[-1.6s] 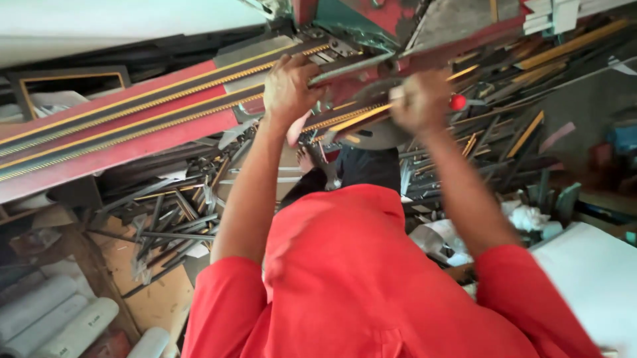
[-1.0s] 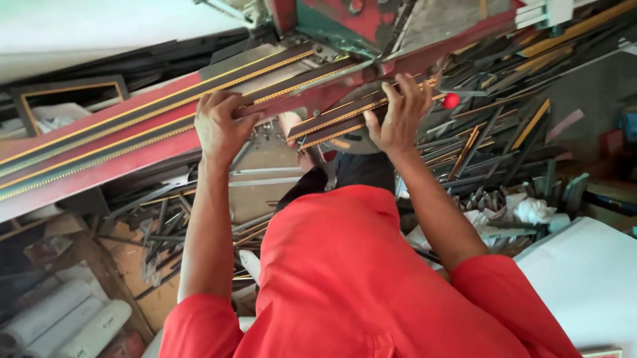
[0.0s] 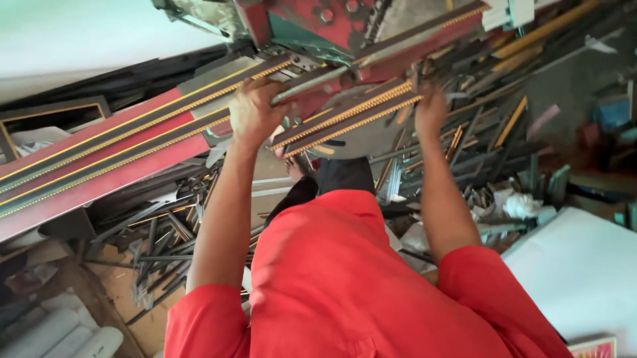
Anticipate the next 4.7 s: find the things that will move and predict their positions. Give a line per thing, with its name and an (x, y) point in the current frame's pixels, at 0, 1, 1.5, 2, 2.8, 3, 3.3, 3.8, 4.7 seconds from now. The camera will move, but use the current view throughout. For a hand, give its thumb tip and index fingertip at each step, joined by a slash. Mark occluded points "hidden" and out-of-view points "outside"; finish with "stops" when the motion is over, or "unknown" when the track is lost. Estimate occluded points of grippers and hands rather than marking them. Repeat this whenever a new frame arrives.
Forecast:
long black and gold moulding strip: (184, 132) (169, 138) (163, 136) (153, 150) (168, 134) (179, 127) (201, 117) (208, 113) (197, 125)
short black and gold moulding piece: hidden hidden (429, 38) (413, 40) (339, 119) (345, 114) (351, 111) stops
lever with red ball knob: (430, 93) (428, 109) (432, 95) (434, 97) (434, 97) (434, 97) (434, 97) (441, 96) (429, 127)
left hand: (290, 105)/(284, 90) (285, 111)/(283, 96) (284, 110)/(284, 95) (286, 110)/(283, 96) (295, 103)/(289, 81) (265, 111)/(253, 95) (297, 102)/(288, 82) (294, 96)/(288, 83) (299, 99)/(291, 88)
right hand: (431, 88)/(434, 87) (415, 95)/(418, 103) (425, 80)/(423, 88) (457, 4)/outside (350, 102)/(358, 90) (355, 105)/(372, 81) (354, 114)/(375, 81) (428, 93)/(442, 77) (424, 104)/(420, 123)

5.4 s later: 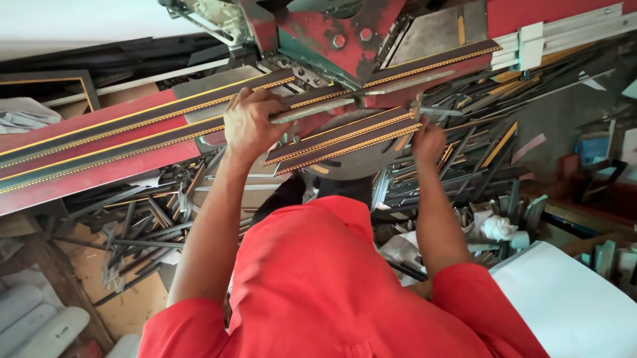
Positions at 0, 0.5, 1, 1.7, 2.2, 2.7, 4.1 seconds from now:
long black and gold moulding strip: (184, 134) (169, 136) (160, 129) (179, 129) (194, 130) (180, 141) (168, 145)
short black and gold moulding piece: (433, 63) (433, 63) (435, 80) (341, 124) (334, 125) (334, 135) (334, 135)
lever with red ball knob: (430, 135) (426, 121) (426, 121) (426, 121) (426, 121) (420, 143) (418, 131)
left hand: (289, 117)/(286, 110) (293, 119)/(285, 110) (255, 125)/(242, 106) (262, 121)/(250, 103) (279, 118)/(267, 107) (293, 123)/(283, 109) (290, 124)/(284, 113)
right hand: (424, 114)/(420, 128) (467, 67)/(471, 68) (440, 60)/(444, 64) (353, 125)/(376, 95) (360, 124)/(385, 89) (413, 123)/(414, 139) (458, 50)/(468, 48)

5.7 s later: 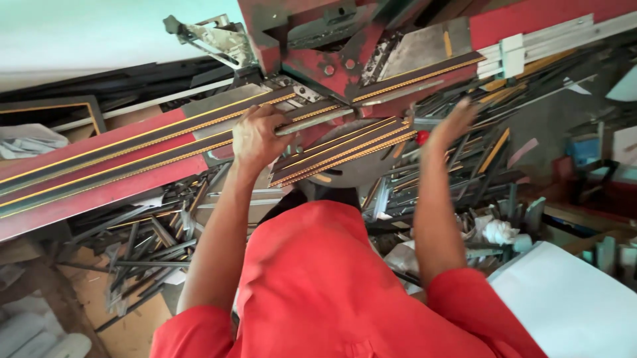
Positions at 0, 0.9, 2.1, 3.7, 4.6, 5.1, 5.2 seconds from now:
long black and gold moulding strip: (174, 152) (155, 167) (248, 125) (266, 123) (262, 124) (244, 133) (237, 131)
short black and gold moulding piece: (420, 78) (375, 145) (341, 144) (360, 145) stops
short black and gold moulding piece: hidden hidden hidden hidden (432, 58) (407, 102) (384, 131)
lever with red ball knob: (423, 137) (423, 137) (423, 137) (435, 137) (429, 125) stops
left hand: (292, 131)/(288, 123) (288, 130)/(280, 116) (281, 130)/(274, 117) (310, 124)/(309, 112) (308, 119)/(306, 107) (299, 123)/(287, 107) (299, 121)/(283, 110)
right hand: (468, 98)/(476, 99) (395, 118)/(397, 116) (351, 141)/(369, 114) (422, 127)/(425, 128) (460, 30)/(472, 17) (429, 85)/(435, 86) (383, 119)/(392, 122)

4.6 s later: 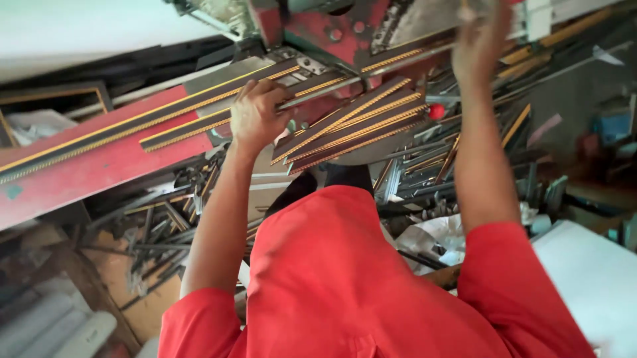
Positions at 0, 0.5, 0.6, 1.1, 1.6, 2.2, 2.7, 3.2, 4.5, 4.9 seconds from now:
long black and gold moulding strip: (244, 110) (226, 119) (218, 116) (131, 162) (289, 144) (468, 171) (422, 119) hidden hidden hidden
long black and gold moulding strip: (149, 119) (149, 119) (149, 119) (149, 119) (149, 119) (149, 119) (149, 119) (164, 132) (214, 111) (210, 105)
short black and gold moulding piece: (433, 47) (404, 93) (378, 123) (315, 136) (312, 141) (376, 127) stops
lever with red ball knob: (437, 111) (437, 111) (437, 111) (437, 111) (437, 111) (437, 111) (437, 111) (437, 111) (442, 77) (441, 85)
left hand: (294, 107)/(291, 95) (284, 111)/(272, 93) (285, 110)/(268, 96) (191, 132)/(167, 123) (310, 157)/(298, 145) (331, 166)/(331, 154) (258, 151)/(254, 143) (275, 128)/(251, 88) (307, 99)/(309, 86) (306, 97)/(311, 83)
right hand: (464, 18)/(478, 4) (426, 77)/(433, 79) (374, 111)/(384, 116) (303, 140)/(317, 115) (298, 173)/(316, 142) (442, 191)/(453, 187) (430, 146)/(439, 135) (461, 128)/(454, 126) (458, 102)/(457, 95) (456, 108)/(456, 105)

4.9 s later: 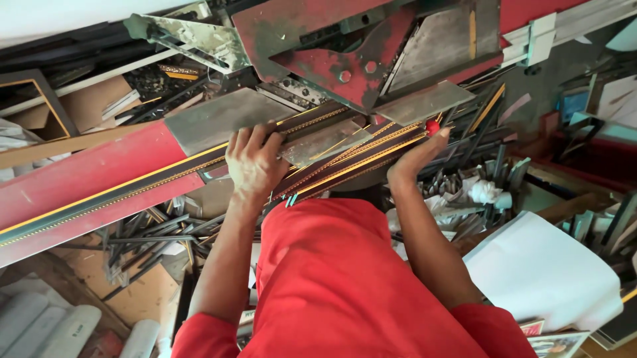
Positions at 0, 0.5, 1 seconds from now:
long black and gold moulding strip: (159, 179) (154, 175) (128, 201)
lever with red ball knob: (432, 126) (429, 127) (452, 134)
left hand: (275, 152)/(278, 137) (276, 149)/(278, 138) (258, 179)/(248, 163)

